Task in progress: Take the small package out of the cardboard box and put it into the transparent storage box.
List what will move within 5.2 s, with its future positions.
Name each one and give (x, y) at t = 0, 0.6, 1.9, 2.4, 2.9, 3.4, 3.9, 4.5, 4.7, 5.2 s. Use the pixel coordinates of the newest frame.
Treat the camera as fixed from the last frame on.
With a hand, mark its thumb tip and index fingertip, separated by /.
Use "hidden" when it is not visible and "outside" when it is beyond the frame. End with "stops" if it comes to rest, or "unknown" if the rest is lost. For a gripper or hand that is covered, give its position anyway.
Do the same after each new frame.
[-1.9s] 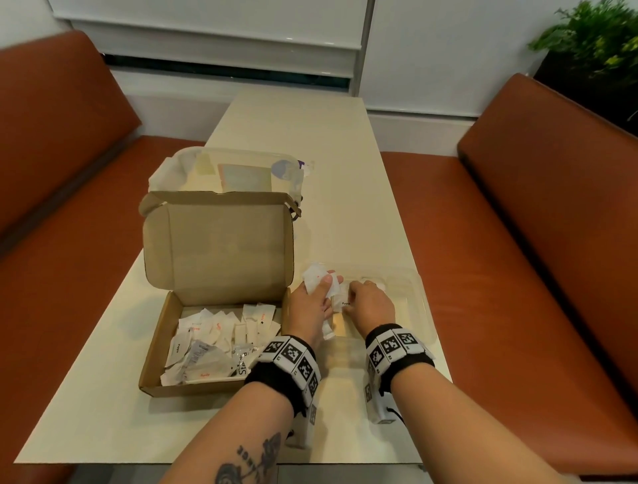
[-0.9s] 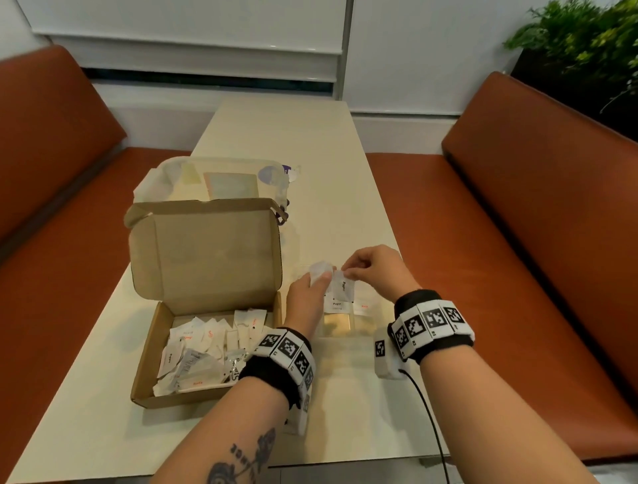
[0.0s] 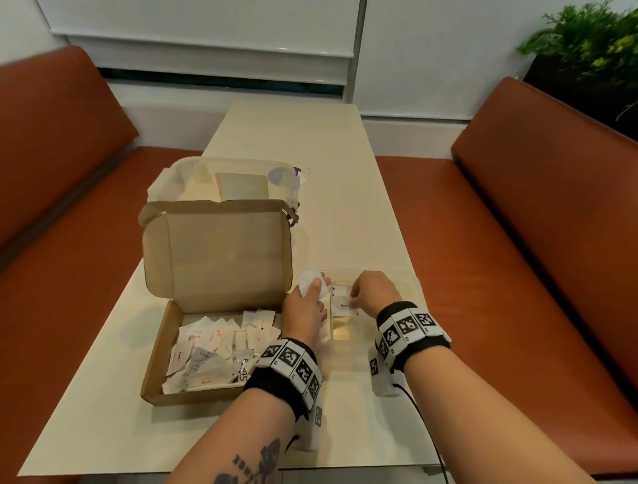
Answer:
small bunch of white sachets: (313, 281) (313, 283) (325, 290) (323, 292) (323, 290) (325, 291) (332, 293) hidden hidden hidden
white pepper sachet: hidden hidden hidden hidden hidden hidden (336, 285) (353, 291) (347, 285) (344, 302)
narrow white stick sachet: hidden hidden hidden hidden hidden hidden hidden (313, 284) (314, 285) (295, 289)
left hand: (315, 282)/(326, 276) (317, 283)/(331, 280) (323, 285)/(339, 287) (321, 286)/(337, 287) (322, 287)/(337, 288) (323, 286)/(338, 288) (326, 268)/(342, 283) (335, 272)/(336, 276) (338, 280)/(338, 279) (312, 282)/(316, 284)
right hand: (353, 298)/(354, 297) (350, 303)/(350, 302) (390, 294)/(382, 298) (382, 306)/(377, 303) (381, 306)/(377, 299) (377, 304)/(374, 301) (337, 281)/(340, 276) (355, 282)/(353, 283) (351, 277)/(353, 273) (355, 298)/(352, 298)

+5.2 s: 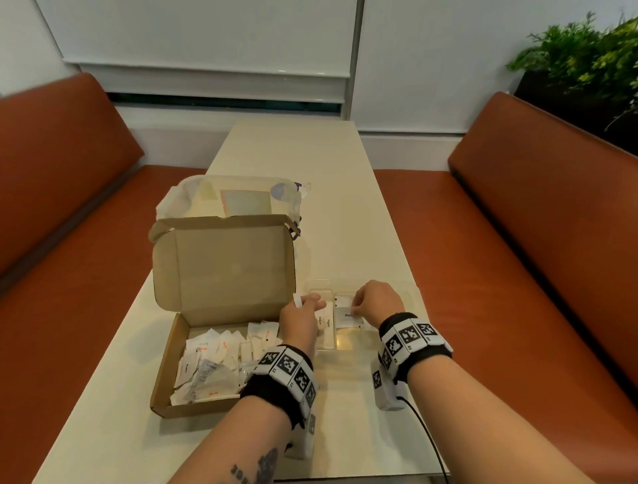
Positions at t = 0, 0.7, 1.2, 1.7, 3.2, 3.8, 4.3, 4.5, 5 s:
narrow white stick sachet: (298, 300) (301, 302) (324, 314) (323, 288) (313, 329) hidden hidden hidden hidden
left hand: (314, 293)/(319, 295) (314, 300)/(323, 298) (296, 276)/(323, 275) (302, 281)/(309, 289) (301, 331)/(301, 326) (298, 332)/(301, 328) (222, 301)/(227, 304) (202, 314)/(207, 315) (212, 316)/(217, 318)
right hand: (357, 308)/(354, 308) (358, 308)/(353, 308) (322, 292)/(322, 312) (336, 274)/(339, 267) (315, 324)/(320, 310) (312, 319)/(317, 304) (260, 323)/(256, 319) (253, 376)/(246, 334) (255, 391)/(254, 340)

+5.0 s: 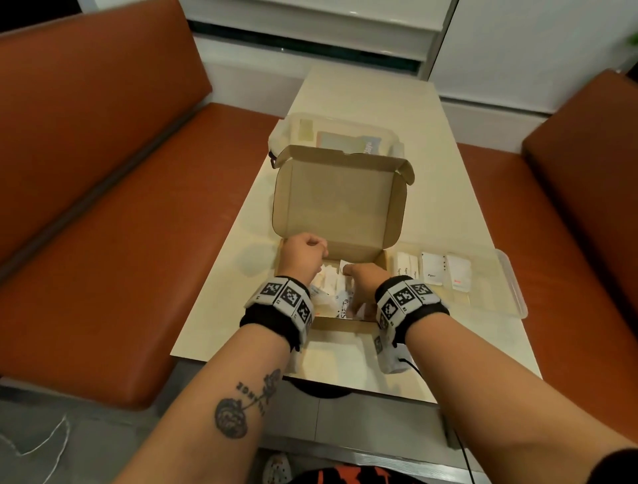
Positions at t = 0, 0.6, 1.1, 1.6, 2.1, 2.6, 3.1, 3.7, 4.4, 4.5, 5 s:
large bunch of white sachets: hidden (350, 304) (352, 261) (343, 239) (335, 242) (339, 241) (346, 240) (378, 261) (450, 270) (444, 271) (443, 271)
white and green Stevia sachet: hidden hidden hidden hidden hidden hidden hidden hidden (477, 256) (504, 251) (480, 271)
left hand: (321, 245)/(329, 246) (328, 240)/(336, 244) (320, 230)/(324, 237) (349, 227)/(349, 223) (335, 232)/(338, 227) (344, 235)/(345, 232) (354, 234)/(355, 230) (392, 260)/(395, 240) (463, 277)/(459, 261) (459, 278)/(452, 265) (457, 281)/(449, 266)
right hand: (350, 317)/(345, 276) (342, 305)/(360, 292) (358, 262)/(355, 248) (349, 233)/(350, 222) (339, 247)/(344, 227) (363, 226)/(368, 226) (362, 232)/(368, 238) (369, 247)/(372, 235) (487, 247)/(488, 241) (515, 249)/(510, 242) (500, 276)/(486, 266)

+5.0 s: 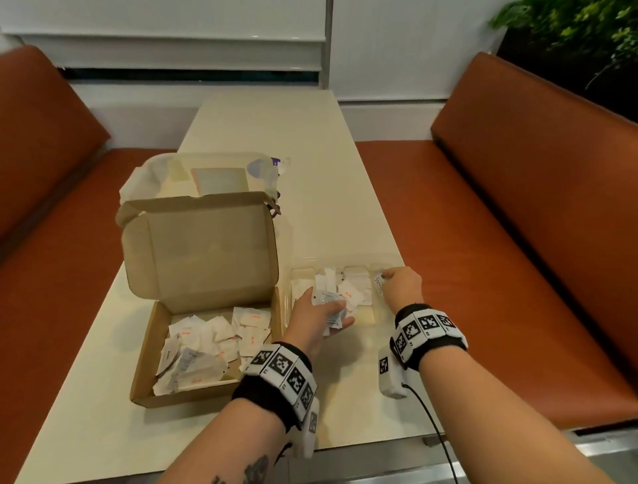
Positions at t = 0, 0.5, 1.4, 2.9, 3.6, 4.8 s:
large bunch of white sachets: (332, 295) (331, 295) (331, 296) (309, 285) stops
small white sachet: hidden hidden hidden hidden (331, 290) (340, 269)
left hand: (345, 303)/(339, 288) (346, 305)/(338, 290) (345, 304)/(339, 291) (324, 287)/(317, 273) (324, 288)/(322, 275) (325, 277)/(321, 270)
right hand: (397, 281)/(386, 272) (392, 288)/(381, 282) (355, 277)/(351, 274) (367, 290)/(360, 284) (329, 275)/(334, 283) (333, 276)/(340, 277)

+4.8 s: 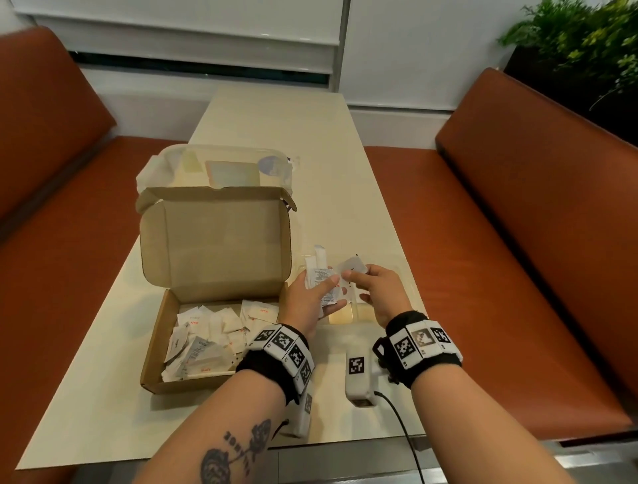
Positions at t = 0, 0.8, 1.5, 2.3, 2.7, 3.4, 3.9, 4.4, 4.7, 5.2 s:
large bunch of white sachets: (322, 278) (309, 272) (309, 272) (318, 274) (315, 273) (320, 276) (305, 274) stops
small white sachet: (352, 267) (339, 283) (335, 285) hidden hidden hidden hidden hidden hidden hidden
white pepper sachet: hidden hidden hidden (335, 282) (353, 269) (347, 272) (341, 285) (339, 286) (338, 285) hidden
left hand: (336, 275)/(332, 268) (324, 269)/(318, 263) (324, 273)/(318, 264) (328, 274)/(326, 266) (329, 274)/(327, 268) (337, 277)/(330, 271) (325, 272)/(318, 269) (326, 275)/(318, 271) (327, 275)/(319, 272) (320, 267)/(325, 268)
right hand: (344, 274)/(351, 276) (340, 286)/(341, 285) (344, 288)/(339, 292) (341, 273)/(340, 280) (363, 267)/(362, 268) (347, 274)/(354, 267) (349, 286)/(350, 290) (349, 292)/(351, 282) (345, 292)/(349, 284) (330, 282)/(329, 289)

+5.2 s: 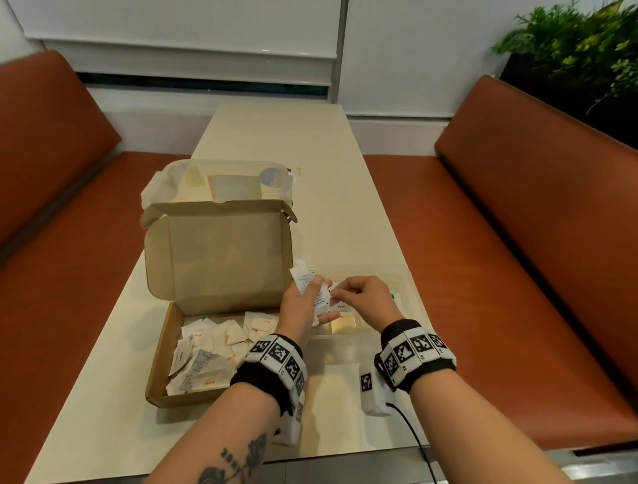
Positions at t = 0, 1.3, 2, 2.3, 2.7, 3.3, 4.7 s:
right hand: (332, 291)/(331, 299) (341, 296)/(340, 283) (336, 301)/(346, 294) (349, 284)/(357, 285) (349, 302)/(346, 298) (345, 300)/(342, 291) (328, 293)/(337, 288)

